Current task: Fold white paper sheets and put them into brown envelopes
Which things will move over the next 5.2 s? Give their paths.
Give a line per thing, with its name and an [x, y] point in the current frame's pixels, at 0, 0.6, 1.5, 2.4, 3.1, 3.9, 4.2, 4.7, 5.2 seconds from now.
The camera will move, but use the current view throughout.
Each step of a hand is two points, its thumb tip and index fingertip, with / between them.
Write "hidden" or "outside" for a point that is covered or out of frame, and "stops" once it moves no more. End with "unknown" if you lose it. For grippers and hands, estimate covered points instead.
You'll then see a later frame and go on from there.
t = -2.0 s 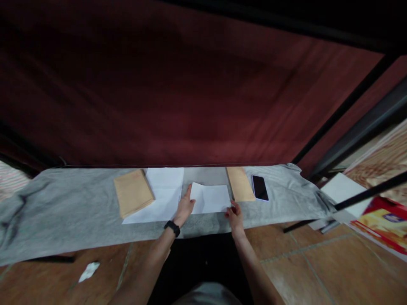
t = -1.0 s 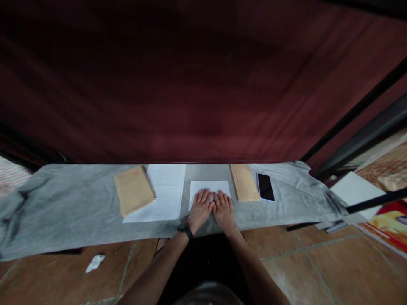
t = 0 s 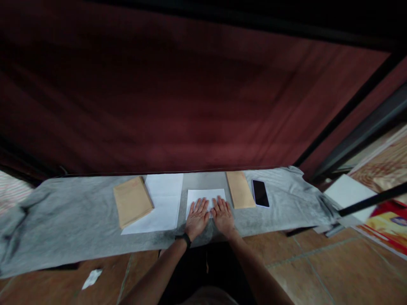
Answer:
left hand: [208, 213]/[209, 203] [203, 206]/[202, 196] [204, 206]/[201, 196] [210, 228]/[212, 214] [211, 239]/[213, 220] [211, 224]/[212, 210] [204, 207]/[203, 195] [206, 224]/[206, 209] [206, 223]/[205, 207]
right hand: [213, 211]/[214, 201] [213, 210]/[214, 200] [214, 204]/[216, 194] [213, 205]/[215, 196] [208, 204]/[207, 195] [216, 227]/[213, 214] [215, 226]/[213, 214] [223, 213]/[226, 202] unknown

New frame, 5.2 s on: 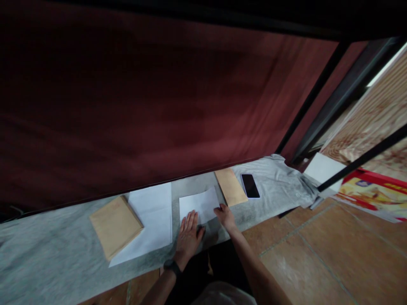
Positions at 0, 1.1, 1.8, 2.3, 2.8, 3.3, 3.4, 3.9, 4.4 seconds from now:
left hand: [202, 229]/[199, 213] [187, 215]/[184, 213] [187, 222]/[182, 212] [199, 218]/[199, 209] [198, 210]/[193, 200] [203, 220]/[203, 208] [202, 222]/[201, 209] stops

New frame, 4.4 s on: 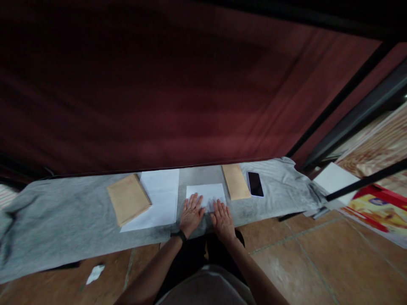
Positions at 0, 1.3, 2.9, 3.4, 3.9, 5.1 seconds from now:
folded white paper sheet: [206, 198] [206, 198] [208, 204] [202, 187] [205, 198] [206, 200]
left hand: [203, 210]/[202, 197] [202, 218]/[203, 207] [197, 219]/[209, 208] [190, 192]/[196, 188] [192, 203]/[190, 199] [190, 208]/[190, 200]
right hand: [213, 216]/[214, 204] [224, 209]/[224, 202] [220, 210]/[221, 212] [228, 199]/[223, 197] [220, 202]/[221, 202] [205, 196]/[204, 188]

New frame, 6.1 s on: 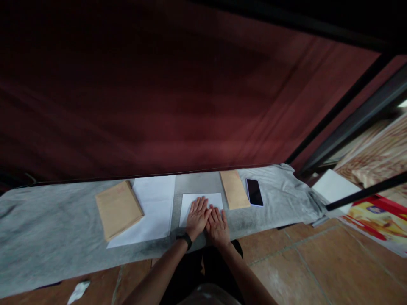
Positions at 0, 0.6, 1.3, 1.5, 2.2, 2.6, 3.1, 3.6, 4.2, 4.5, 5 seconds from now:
left hand: [209, 211]/[209, 201] [192, 212]/[187, 201] [186, 213]/[188, 210] [191, 206]/[192, 205] unknown
right hand: [206, 222]/[206, 210] [206, 222]/[207, 209] [206, 222]/[207, 210] [202, 224]/[201, 208] [218, 212]/[220, 208] [222, 217]/[224, 207] [208, 217]/[207, 205] [207, 217]/[207, 205] [205, 207]/[204, 197] [206, 207]/[205, 197] [211, 216]/[215, 204]

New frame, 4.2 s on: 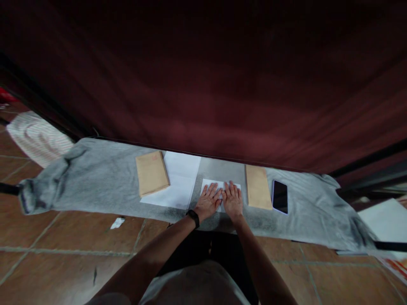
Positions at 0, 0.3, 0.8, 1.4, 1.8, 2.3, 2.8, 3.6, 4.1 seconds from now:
left hand: [220, 201]/[222, 191] [220, 203]/[222, 192] [219, 203]/[222, 193] [214, 206]/[216, 196] [212, 205]/[213, 193] [224, 210]/[221, 200] [214, 205]/[213, 192] [219, 220]/[221, 206] [212, 218]/[221, 211]
right hand: [224, 194]/[224, 185] [224, 194]/[225, 184] [228, 205]/[234, 194] [240, 204]/[241, 201] [241, 204]/[241, 206] [229, 214]/[229, 211] [235, 212]/[238, 215] [235, 215]/[236, 214] [234, 222]/[236, 220]

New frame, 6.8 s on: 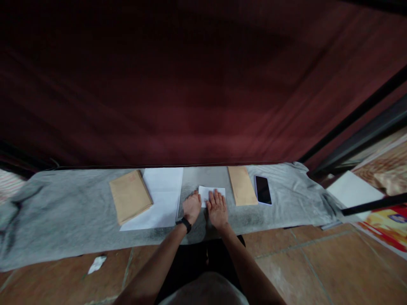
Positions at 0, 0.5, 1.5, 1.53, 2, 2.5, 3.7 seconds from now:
left hand: [199, 196]/[197, 196] [214, 201]/[213, 192] [208, 203]/[202, 191] [207, 204]/[202, 191] [202, 199]/[206, 193] [197, 203]/[193, 194] [214, 218]/[216, 205]
right hand: [209, 203]/[211, 193] [212, 206]/[210, 193] [224, 202]/[224, 199] [224, 202]/[223, 199] [219, 202]/[217, 196] [220, 201]/[219, 203] [211, 211]/[212, 199]

